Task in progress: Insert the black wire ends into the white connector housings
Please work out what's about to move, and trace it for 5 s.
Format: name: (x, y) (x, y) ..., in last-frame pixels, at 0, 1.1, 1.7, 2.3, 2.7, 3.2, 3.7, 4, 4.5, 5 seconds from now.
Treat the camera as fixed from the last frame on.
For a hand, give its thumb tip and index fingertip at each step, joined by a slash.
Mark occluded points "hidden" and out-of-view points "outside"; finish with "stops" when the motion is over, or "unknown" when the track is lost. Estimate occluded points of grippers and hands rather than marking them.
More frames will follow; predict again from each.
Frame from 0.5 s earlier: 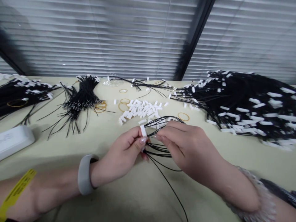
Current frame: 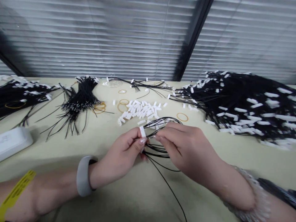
black wire harness with white connectors: (156, 141) (156, 141) (157, 145) (157, 147) (158, 149) (155, 150) (156, 151) (163, 146) (156, 150) (152, 138)
left hand: (147, 137)/(146, 147) (149, 141)/(146, 151) (151, 143)/(146, 152) (152, 143)/(145, 153) (152, 144)/(147, 154) (150, 145)/(146, 155) (152, 146)/(147, 156) (150, 140)/(146, 149) (149, 135)/(145, 146) (138, 126)/(137, 137)
right hand: (162, 136)/(160, 144) (161, 145)/(166, 154) (163, 144)/(160, 151) (163, 148)/(158, 150) (162, 145)/(160, 151) (164, 144)/(155, 152) (160, 143)/(151, 151) (170, 136)/(161, 137) (159, 144)/(151, 147) (170, 165)/(162, 171)

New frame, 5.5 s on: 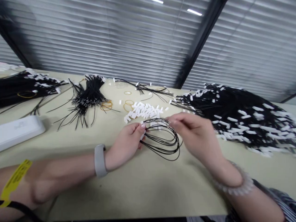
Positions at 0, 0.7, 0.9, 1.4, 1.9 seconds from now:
black wire harness with white connectors: (160, 138) (158, 142) (158, 142) (157, 144) (164, 147)
left hand: (147, 124)/(146, 135) (148, 126)/(147, 138) (148, 127)/(146, 139) (149, 128)/(146, 142) (151, 130)/(147, 143)
right hand: (171, 121)/(168, 122) (161, 131)/(170, 142) (162, 133)/(172, 143) (156, 135)/(160, 144) (161, 129)/(154, 126)

